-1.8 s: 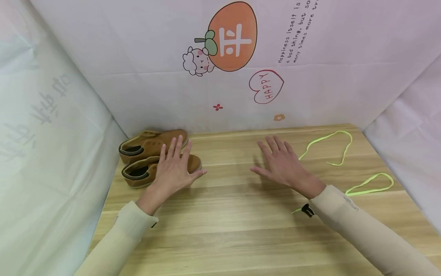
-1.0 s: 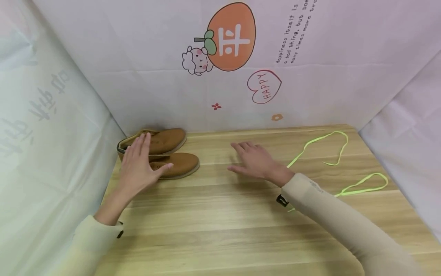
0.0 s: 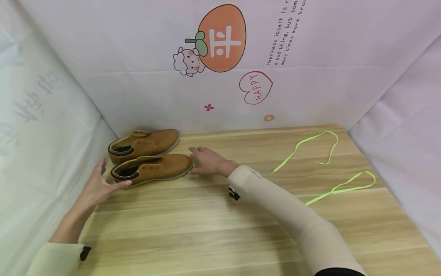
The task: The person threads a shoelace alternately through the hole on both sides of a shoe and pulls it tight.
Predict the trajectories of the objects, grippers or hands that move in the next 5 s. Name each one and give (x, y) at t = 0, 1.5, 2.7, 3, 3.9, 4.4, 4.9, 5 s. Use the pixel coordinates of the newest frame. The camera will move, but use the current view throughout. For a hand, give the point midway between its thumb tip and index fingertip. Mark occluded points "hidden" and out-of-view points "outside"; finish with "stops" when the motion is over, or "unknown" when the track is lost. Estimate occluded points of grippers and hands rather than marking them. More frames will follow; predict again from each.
brown leather shoe: (154, 169) (154, 169) (203, 175) (212, 180) (216, 185) stops
left hand: (121, 169) (137, 174) (180, 178) (189, 184) (194, 190) (194, 190) (195, 187) (195, 185)
right hand: (194, 161) (187, 164) (235, 173) (243, 178) (248, 184) (248, 184) (252, 183) (253, 183)

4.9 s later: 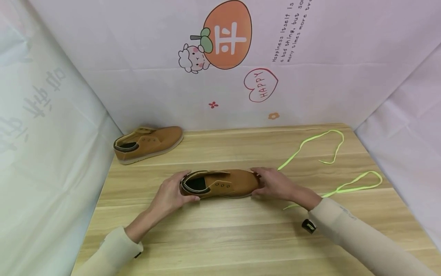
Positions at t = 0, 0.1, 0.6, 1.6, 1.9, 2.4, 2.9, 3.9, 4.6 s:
neon yellow shoelace: (365, 175) (365, 175) (365, 175) (365, 175) (365, 175) (363, 175) (356, 173) (321, 187) (315, 189)
left hand: (199, 185) (199, 183) (208, 182) (229, 186) stops
right hand: (256, 181) (258, 181) (270, 186) (292, 208) (293, 208) (294, 208) (281, 205) (244, 195) (237, 194)

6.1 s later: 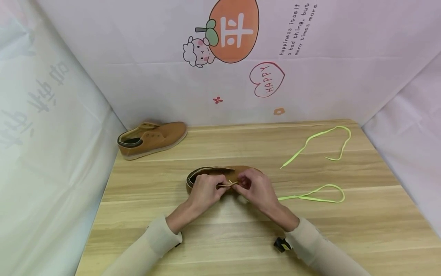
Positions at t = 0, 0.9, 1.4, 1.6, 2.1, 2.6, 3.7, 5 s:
neon yellow shoelace: (321, 187) (321, 188) (319, 189) (311, 190) (273, 198) (261, 199) (236, 185) (236, 186)
left hand: (233, 188) (232, 189) (232, 189) (232, 188) (231, 187) (231, 187) (232, 187) (229, 168)
right hand: (240, 185) (238, 188) (238, 181) (241, 173) (254, 154) (264, 141) (293, 110) (280, 129)

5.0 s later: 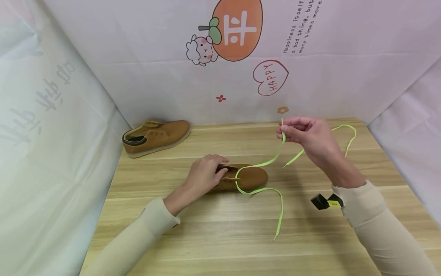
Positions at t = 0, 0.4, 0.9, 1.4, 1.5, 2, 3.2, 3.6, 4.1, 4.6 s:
right hand: (283, 127) (274, 140) (260, 154) (249, 166) (248, 167) (242, 168) (239, 165) (238, 163) (237, 164) (237, 167)

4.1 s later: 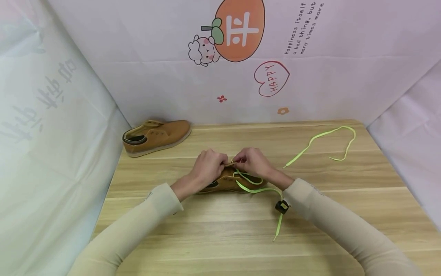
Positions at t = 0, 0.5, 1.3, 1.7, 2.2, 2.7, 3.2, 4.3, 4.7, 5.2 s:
neon yellow shoelace: (241, 186) (241, 186) (241, 184) (240, 183) (234, 167) (235, 171) (235, 169) (236, 165) stops
right hand: (238, 165) (237, 167) (244, 147) (259, 132) (277, 125) (290, 123) (300, 125) (317, 122) (315, 118) (305, 116)

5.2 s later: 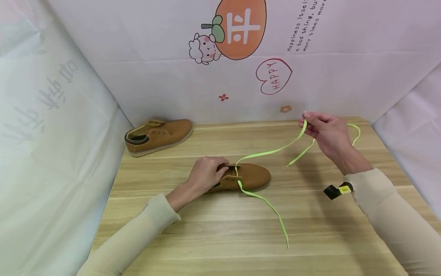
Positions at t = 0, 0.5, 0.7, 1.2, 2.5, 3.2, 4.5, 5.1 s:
neon yellow shoelace: (238, 162) (238, 161) (238, 161) (239, 161) (251, 178) (250, 192) (245, 192) (246, 193)
left hand: (233, 166) (230, 166) (231, 171) (234, 180) (231, 179) (231, 179) (231, 181) (232, 182)
right hand: (308, 115) (292, 127) (289, 130) (281, 141) (252, 176) (241, 185) (239, 181) (237, 179)

